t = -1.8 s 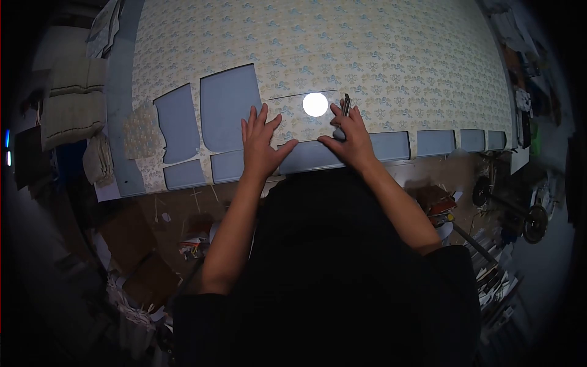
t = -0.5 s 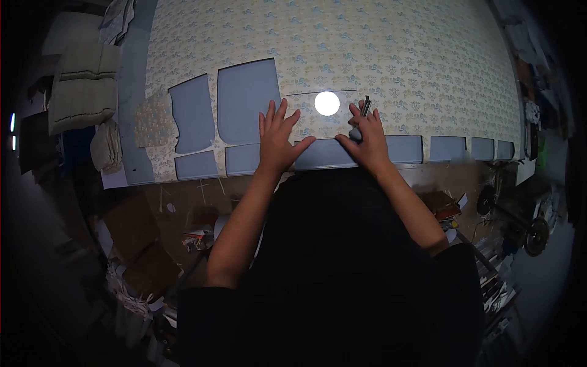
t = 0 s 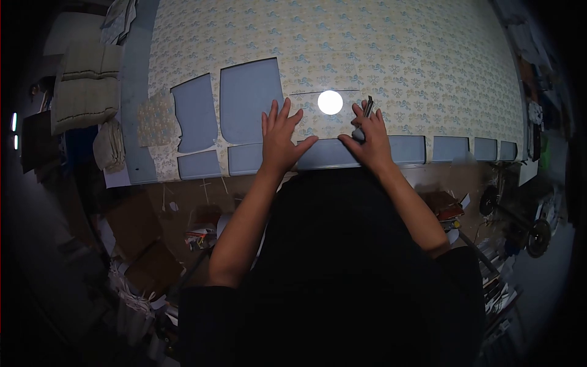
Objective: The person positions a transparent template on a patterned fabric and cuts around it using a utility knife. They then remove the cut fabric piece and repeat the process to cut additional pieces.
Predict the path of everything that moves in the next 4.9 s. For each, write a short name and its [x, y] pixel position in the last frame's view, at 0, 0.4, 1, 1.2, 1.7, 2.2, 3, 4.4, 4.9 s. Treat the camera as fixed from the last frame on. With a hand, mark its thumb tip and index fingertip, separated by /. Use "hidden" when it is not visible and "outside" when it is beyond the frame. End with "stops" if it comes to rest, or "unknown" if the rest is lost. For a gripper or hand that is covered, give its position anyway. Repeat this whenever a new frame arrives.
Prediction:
utility knife: [364, 117] [364, 117] [364, 118] [364, 118] [364, 118] [387, 121] [391, 127] [367, 139] [374, 132]
right hand: [342, 138]/[352, 119] [342, 137]/[354, 125] [342, 138]/[354, 125] [342, 137]/[353, 121] [342, 137]/[354, 125] [360, 129]/[375, 110] [388, 130]/[395, 125] [365, 141]/[372, 138] [374, 135]/[376, 129]

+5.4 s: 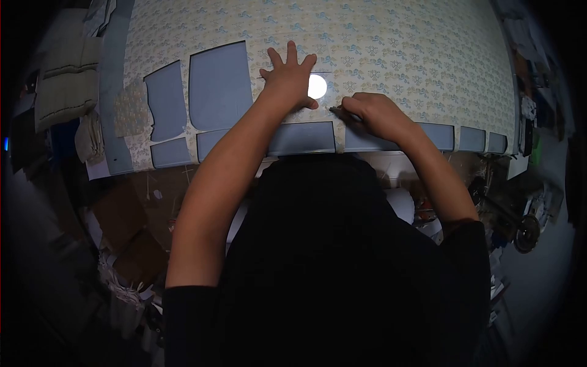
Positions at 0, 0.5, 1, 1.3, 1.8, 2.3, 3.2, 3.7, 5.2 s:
utility knife: [346, 113] [346, 114] [349, 114] [352, 120] [343, 121] [343, 113] [332, 36] [339, 26] [337, 109]
left hand: [312, 106]/[312, 58] [311, 107]/[313, 58] [314, 104]/[313, 57] [322, 91]/[315, 43] [323, 92]/[314, 41] [323, 91]/[315, 38] [322, 91]/[313, 41] [319, 92]/[299, 44] [307, 110]/[292, 60]
right hand: [350, 117]/[349, 112] [349, 116]/[351, 111] [346, 121]/[348, 114] [344, 119]/[353, 117] [338, 118]/[347, 119] [339, 112]/[349, 113] [326, 37]/[336, 34] [337, 30]/[338, 22] [344, 114]/[340, 109]

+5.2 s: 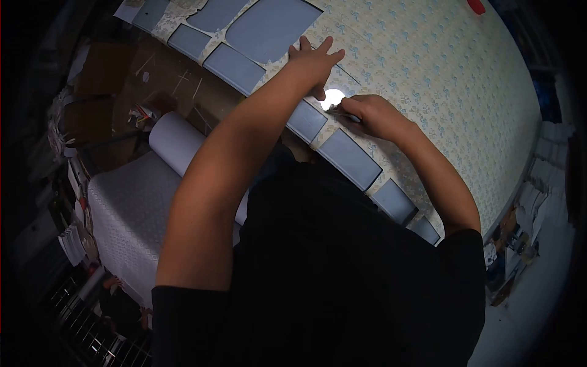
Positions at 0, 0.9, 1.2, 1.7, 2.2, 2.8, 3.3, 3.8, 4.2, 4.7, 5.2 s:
utility knife: [342, 112] [335, 113] [328, 110] [314, 102] [290, 85] [293, 76] [290, 67] [297, 63] [295, 64] [286, 68] [293, 79]
left hand: [318, 96]/[343, 53] [318, 94]/[341, 52] [318, 93]/[341, 51] [307, 78]/[329, 51] [296, 71]/[334, 50] [296, 66]/[336, 51] [306, 53]/[333, 51] [303, 55]/[332, 45] [297, 60]/[332, 42] [299, 58]/[331, 43] [297, 60]/[326, 46]
right hand: [344, 121]/[344, 114] [343, 116]/[345, 115] [332, 118]/[330, 112] [321, 109]/[319, 103] [289, 94]/[292, 84] [293, 83]/[298, 71] [295, 69]/[293, 67] [295, 70]/[296, 61] [297, 66]/[291, 64] [292, 67]/[283, 69] [295, 84]/[294, 78]

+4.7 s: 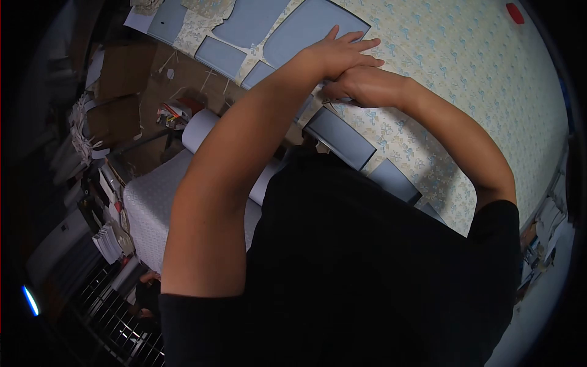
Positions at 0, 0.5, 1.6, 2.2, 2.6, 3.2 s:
utility knife: [337, 99] [343, 110] [330, 102] [338, 88] [354, 68] [384, 40]
left hand: [346, 79]/[379, 63] [344, 83]/[376, 69] [346, 92]/[388, 81] [353, 84]/[387, 83] [373, 67]/[397, 70] [383, 53]/[401, 55]
right hand: [343, 98]/[334, 100] [346, 115]/[345, 109] [326, 102]/[334, 104] [333, 86]/[344, 91] [349, 66]/[359, 71] [379, 39]/[390, 43]

